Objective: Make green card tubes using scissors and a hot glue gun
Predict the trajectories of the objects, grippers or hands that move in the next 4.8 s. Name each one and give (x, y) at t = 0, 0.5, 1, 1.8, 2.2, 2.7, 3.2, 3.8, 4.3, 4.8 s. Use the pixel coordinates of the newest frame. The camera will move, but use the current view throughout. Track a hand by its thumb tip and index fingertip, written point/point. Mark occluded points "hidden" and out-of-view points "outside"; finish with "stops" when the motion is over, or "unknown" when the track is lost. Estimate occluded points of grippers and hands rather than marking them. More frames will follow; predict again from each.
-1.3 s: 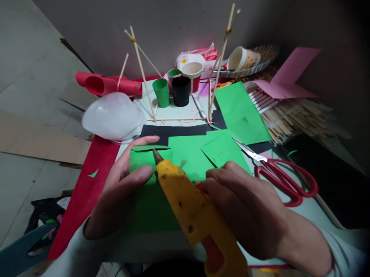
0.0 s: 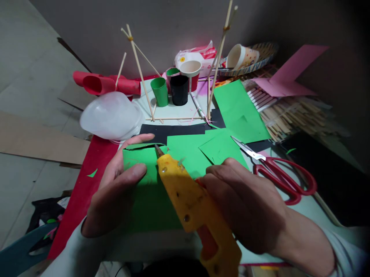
green card tube with capped end: (145, 165) (145, 165) (136, 162) (128, 158) (119, 149) (153, 174) (150, 184) (166, 167) (161, 188) (168, 172)
yellow hot glue gun: (191, 204) (191, 200) (256, 155) (193, 162) (184, 166) (189, 201) stops
left hand: (150, 159)/(149, 137) (148, 162)/(146, 135) (146, 168)/(135, 127) (151, 173)/(120, 131) (131, 155)/(120, 125) (169, 197)/(155, 141) (159, 191)/(142, 146) (172, 185)/(174, 170) (174, 188)/(176, 162) (165, 171)/(169, 142)
right hand: (207, 190)/(205, 200) (211, 187)/(204, 196) (218, 175)/(204, 180) (186, 154)/(179, 168) (184, 158)/(176, 171) unknown

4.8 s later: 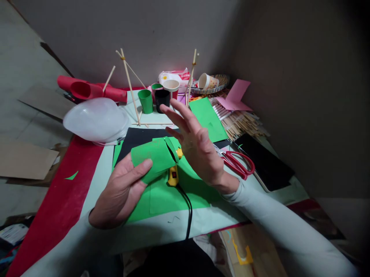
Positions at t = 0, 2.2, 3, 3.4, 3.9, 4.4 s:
green card tube with capped end: (154, 159) (140, 151) (146, 157) (145, 158) (142, 161) (141, 164)
left hand: (153, 157)/(155, 137) (144, 152)/(145, 131) (158, 163)/(160, 143) (153, 155)/(158, 150) (157, 153)/(152, 157) (158, 156)/(157, 160)
right hand: (202, 124)/(169, 97) (167, 166)/(153, 135) (164, 158)/(155, 132) (162, 164)/(154, 134) (155, 170)/(150, 139) (152, 174)/(151, 147)

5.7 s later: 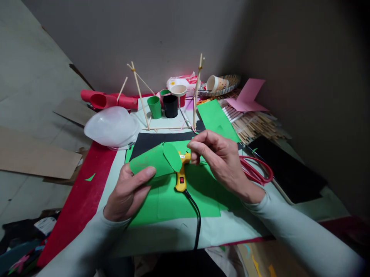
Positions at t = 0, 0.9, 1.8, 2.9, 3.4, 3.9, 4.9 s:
green card tube with capped end: (156, 162) (155, 153) (157, 162) (149, 167) (158, 175) (156, 169) (149, 154)
red-handled scissors: (253, 167) (253, 167) (253, 167) (253, 167) (253, 167) (231, 154) (215, 155)
left hand: (157, 166)/(158, 157) (151, 158)/(147, 138) (151, 155)/(161, 145) (158, 178)/(154, 165) (169, 183)/(170, 188) unknown
right hand: (189, 142)/(192, 152) (182, 143)/(194, 160) (172, 167)/(169, 134) (176, 160)/(164, 143) (179, 163)/(167, 148) (224, 155)/(220, 152) (214, 166)/(214, 141)

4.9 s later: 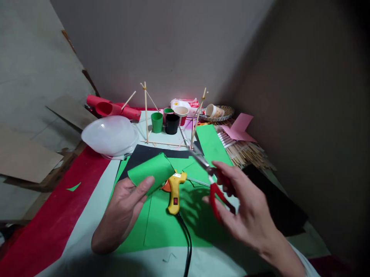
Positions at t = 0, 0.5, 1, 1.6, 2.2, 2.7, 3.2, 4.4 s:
green card tube with capped end: (151, 172) (151, 177) (151, 177) (151, 178) (150, 179) (150, 182) (151, 182) (159, 176)
red-handled scissors: (214, 181) (185, 179) (188, 178) (190, 181) (190, 183) (190, 183) (190, 183) (197, 171)
right hand: (212, 192)/(213, 167) (185, 192)/(188, 171) (189, 192)/(188, 171) (193, 190)/(190, 177) (187, 195)/(190, 177) (190, 193)/(190, 175) (191, 193)/(190, 180) (183, 191)/(190, 162)

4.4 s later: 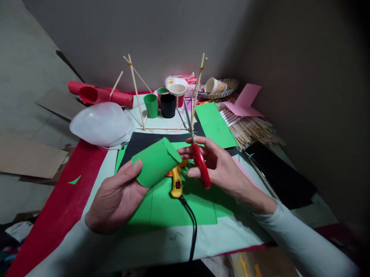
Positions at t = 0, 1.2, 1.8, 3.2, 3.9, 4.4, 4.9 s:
green card tube with capped end: (156, 162) hidden (144, 158) (145, 158) (153, 169) (152, 171) (168, 178)
red-handled scissors: (197, 152) (209, 154) (223, 151) (248, 155) stops
right hand: (183, 176)/(189, 144) (195, 157)/(200, 149) (220, 155)/(218, 146) (224, 160)/(219, 142) (171, 176)/(165, 145) (173, 167)/(169, 150) (179, 163)/(178, 146)

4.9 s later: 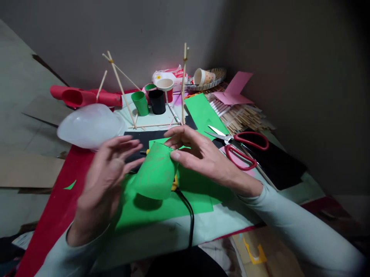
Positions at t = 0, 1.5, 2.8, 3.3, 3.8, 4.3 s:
green card tube with capped end: (156, 172) (149, 183) (172, 150) (146, 122) (148, 110) (146, 111)
left hand: (119, 151)/(129, 139) (144, 156)/(154, 145) (177, 135)/(182, 123) (139, 108)/(147, 111) (139, 104)/(146, 106) (146, 112)/(145, 108)
right hand: (165, 156)/(166, 140) (158, 164)/(150, 158) unknown

